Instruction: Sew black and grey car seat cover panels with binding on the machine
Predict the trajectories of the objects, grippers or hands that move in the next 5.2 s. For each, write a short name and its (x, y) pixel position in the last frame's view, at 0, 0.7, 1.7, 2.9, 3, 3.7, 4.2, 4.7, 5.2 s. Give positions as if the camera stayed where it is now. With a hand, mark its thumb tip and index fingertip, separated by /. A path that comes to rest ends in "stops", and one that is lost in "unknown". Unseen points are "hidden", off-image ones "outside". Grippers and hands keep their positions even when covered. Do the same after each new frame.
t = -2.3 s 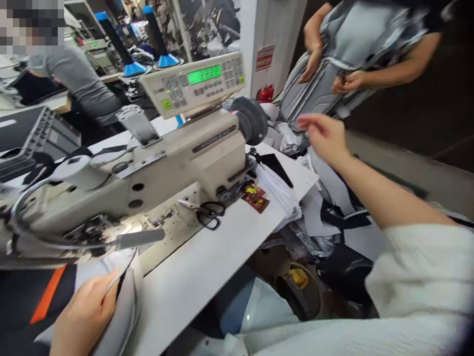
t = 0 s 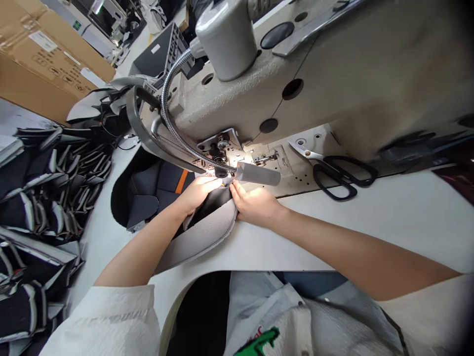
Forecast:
black and grey seat cover with orange stripe: (174, 201) (174, 200) (169, 198) (171, 210) (167, 203) (168, 203) (169, 206) (170, 202) (171, 198)
left hand: (223, 181)/(228, 182) (234, 189)/(241, 193) (227, 197)/(227, 201) (197, 193)/(204, 197) (214, 203)/(221, 206) (214, 201)/(228, 192) (227, 201)/(234, 197) (228, 196)/(235, 189) (228, 194)/(230, 183)
right hand: (236, 205)/(231, 185) (241, 201)/(234, 193) (227, 227)/(225, 223) (238, 234)/(230, 229) (236, 239)/(229, 229) (236, 225)/(232, 223) (234, 230)/(233, 230) (234, 231)/(228, 224) (232, 226)/(225, 223)

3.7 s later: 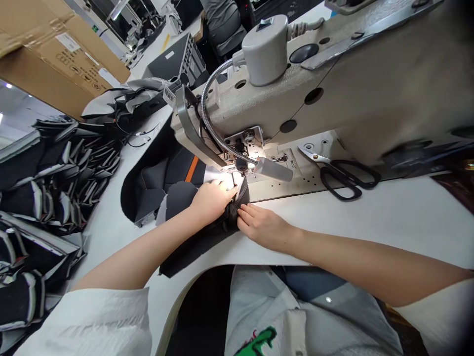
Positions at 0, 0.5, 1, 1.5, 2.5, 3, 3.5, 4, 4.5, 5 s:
left hand: (225, 198)/(238, 190) (238, 199)/(244, 196) (238, 195)/(245, 189) (238, 192)/(240, 183) (238, 190)/(241, 185) (237, 192)/(240, 182) (235, 193)/(241, 177) (236, 189)/(243, 183) (238, 190)/(244, 188) (239, 190)/(245, 183)
right hand: (246, 221)/(241, 220) (244, 226)/(242, 227) (243, 228)/(237, 220) (242, 223)/(235, 219) (244, 225)/(240, 221) (245, 225)/(237, 218) (244, 224)/(237, 219) (244, 219)/(240, 219) (237, 213)/(233, 213) (247, 225)/(243, 222)

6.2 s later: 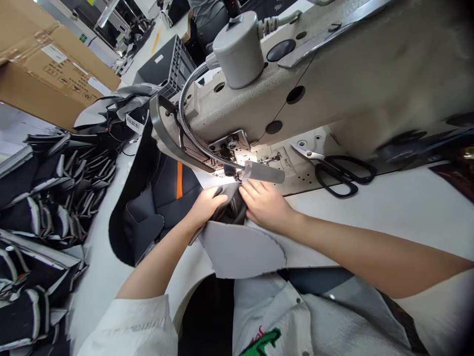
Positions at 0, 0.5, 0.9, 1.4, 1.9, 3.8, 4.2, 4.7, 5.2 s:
black and grey seat cover with orange stripe: (179, 210) (179, 209) (180, 209) (178, 208) (176, 206) (167, 219) (173, 219) (179, 220) (178, 217)
left hand: (227, 196)/(232, 194) (229, 196)/(233, 196) (231, 206)/(238, 189) (230, 201)/(239, 188) (235, 199)/(240, 187) (232, 239)/(242, 243) (248, 221)/(260, 207) (246, 217)/(258, 210) (224, 226)/(238, 216)
right hand: (245, 209)/(242, 190) (236, 211)/(234, 212) (238, 219)/(236, 217) (240, 217)/(234, 214) (241, 211)/(232, 209) unknown

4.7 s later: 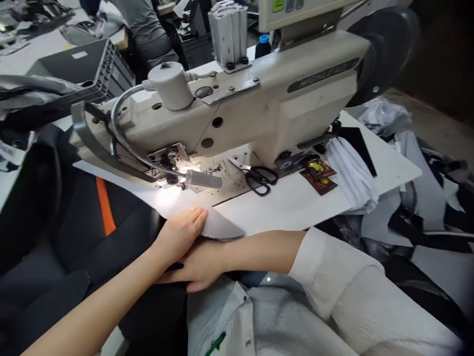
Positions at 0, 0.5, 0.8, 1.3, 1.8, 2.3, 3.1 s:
black and grey seat cover with orange stripe: (107, 240) (106, 237) (106, 236) (104, 237) (104, 234) (106, 220) (106, 207)
left hand: (192, 221)/(203, 213) (169, 236)/(184, 222) (166, 240)/(183, 225) (168, 243)/(185, 227) (172, 242)/(189, 226) (170, 215)/(186, 203) (174, 199)/(184, 195)
right hand: (183, 287)/(156, 280) (181, 283)/(153, 274) (179, 285)/(157, 264) (176, 282)/(161, 262) (177, 281)/(161, 260) (179, 248)/(167, 236) (181, 232)/(172, 223)

